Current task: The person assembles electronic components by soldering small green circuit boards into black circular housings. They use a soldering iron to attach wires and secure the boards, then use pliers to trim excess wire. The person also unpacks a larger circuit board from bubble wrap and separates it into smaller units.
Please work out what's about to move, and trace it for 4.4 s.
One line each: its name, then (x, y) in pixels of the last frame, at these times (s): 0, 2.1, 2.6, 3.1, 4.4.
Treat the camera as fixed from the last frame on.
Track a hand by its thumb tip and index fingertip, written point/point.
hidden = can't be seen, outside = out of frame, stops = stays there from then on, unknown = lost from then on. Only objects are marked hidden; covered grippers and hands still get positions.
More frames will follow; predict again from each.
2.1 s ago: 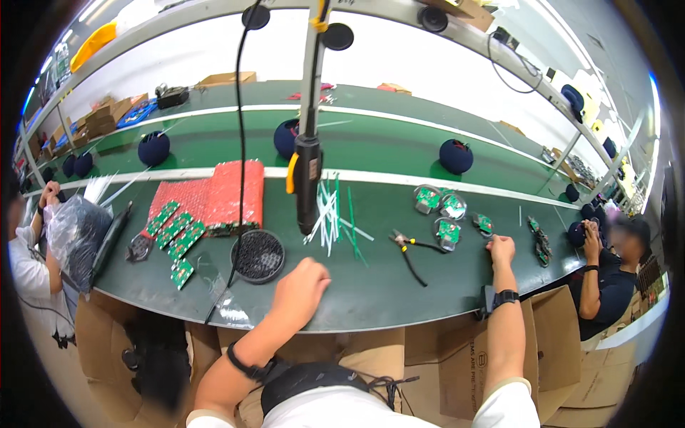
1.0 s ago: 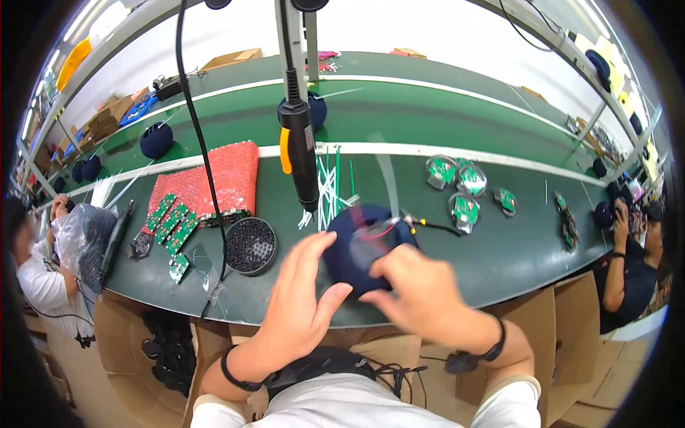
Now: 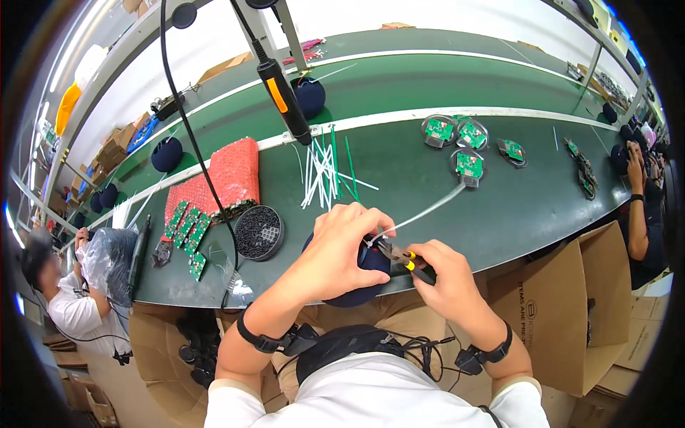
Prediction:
navy spherical speaker shell: (348, 270) (598, 162) (602, 166) (606, 171) (606, 171)
navy spherical speaker shell: (306, 97) (306, 97) (306, 97) (347, 93) (352, 245)
black and yellow cutting pliers: (409, 261) (426, 207) (426, 207) (426, 207) (433, 245)
white zip tie tail: (421, 214) (218, 243) (348, 238) hidden hidden
white zip tie tail: (335, 72) (335, 72) (335, 72) (383, 72) (438, 200)
left hand: (383, 278)/(387, 234) (231, 271)/(235, 263) (326, 275)/(331, 261) (350, 218)/(335, 193) (392, 256)/(387, 225)
right hand: (420, 278)/(412, 251) (607, 176)/(622, 172) (568, 126)/(573, 110) (346, 109)/(338, 79) (431, 253)/(433, 232)

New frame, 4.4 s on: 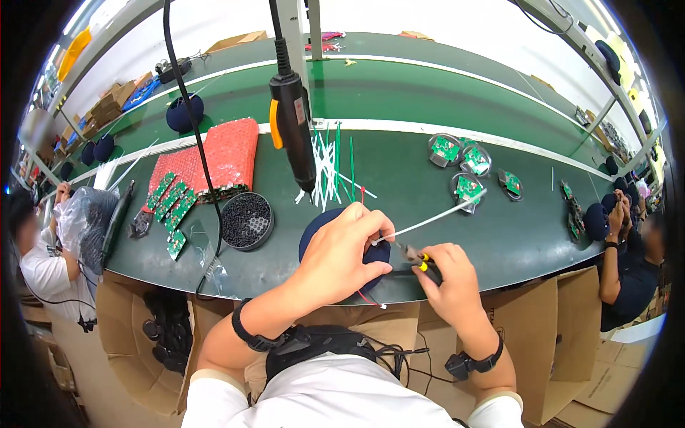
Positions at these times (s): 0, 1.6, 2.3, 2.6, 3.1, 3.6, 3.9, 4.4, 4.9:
navy spherical speaker shell: (340, 248) (415, 108) (437, 95) stops
navy spherical speaker shell: (185, 112) (185, 112) (198, 110) (186, 121) (276, 271) (315, 256) stops
black and yellow cutting pliers: (423, 262) (416, 228) (416, 228) (418, 231) (415, 245) (408, 289) (378, 279) stops
white zip tie tail: (207, 85) (207, 85) (214, 86) (197, 90) (359, 286) (406, 274) (410, 231) (410, 232) (410, 236)
left hand: (384, 269)/(385, 237) (295, 241)/(286, 209) (201, 126)/(194, 109) (190, 133)/(179, 115) (270, 332)/(257, 308) (355, 287)/(367, 253) (355, 286)/(362, 252) stops
right hand: (420, 270)/(426, 250) (417, 145)/(437, 115) (415, 209)/(422, 177) (427, 257)/(439, 222) (414, 263)/(427, 234) (404, 301)/(409, 276) (382, 290)/(380, 265) (380, 290)/(376, 264) (377, 289)/(373, 263)

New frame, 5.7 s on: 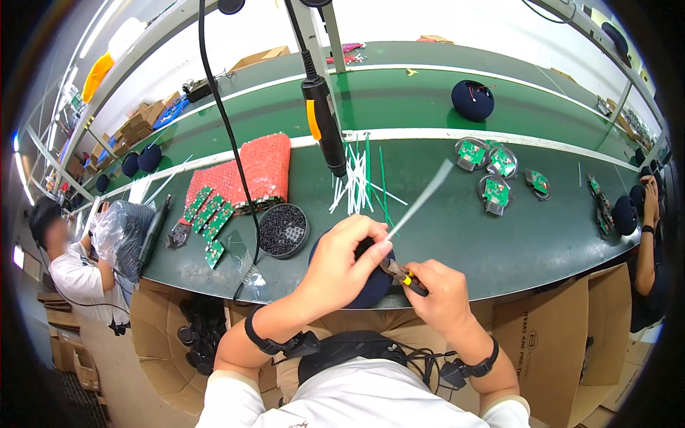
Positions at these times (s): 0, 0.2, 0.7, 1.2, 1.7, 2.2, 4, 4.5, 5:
navy spherical speaker shell: (353, 270) (355, 266) (352, 262) (428, 99) (407, 107) stops
black and yellow cutting pliers: (408, 279) (436, 255) (454, 239) (454, 239) (454, 239) (462, 239) (440, 240) stops
small green circuit board: (214, 253) (214, 253) (214, 253) (214, 253) (214, 253) (220, 254) (415, 281) (364, 287) hidden
dark circular plastic housing: (178, 234) (178, 234) (178, 234) (178, 234) (178, 234) (178, 234) (359, 283) (359, 285) (367, 291)
white zip tie tail: (420, 200) (372, 178) hidden hidden hidden hidden hidden hidden hidden
left hand: (386, 244)/(380, 244) (356, 217)/(348, 216) (335, 203)/(332, 191) (338, 274)/(336, 270) (324, 282)/(322, 278) (223, 269)/(210, 251) (364, 317)/(348, 279) (356, 312)/(350, 276) (364, 301)/(355, 279)
right hand: (407, 283)/(408, 265) (430, 269)/(442, 244) (370, 307)/(372, 271) (434, 112)/(445, 93) (440, 175)/(438, 159) (474, 256)/(473, 243) (418, 294)/(422, 272) (369, 275)/(368, 263) (385, 296)/(370, 278)

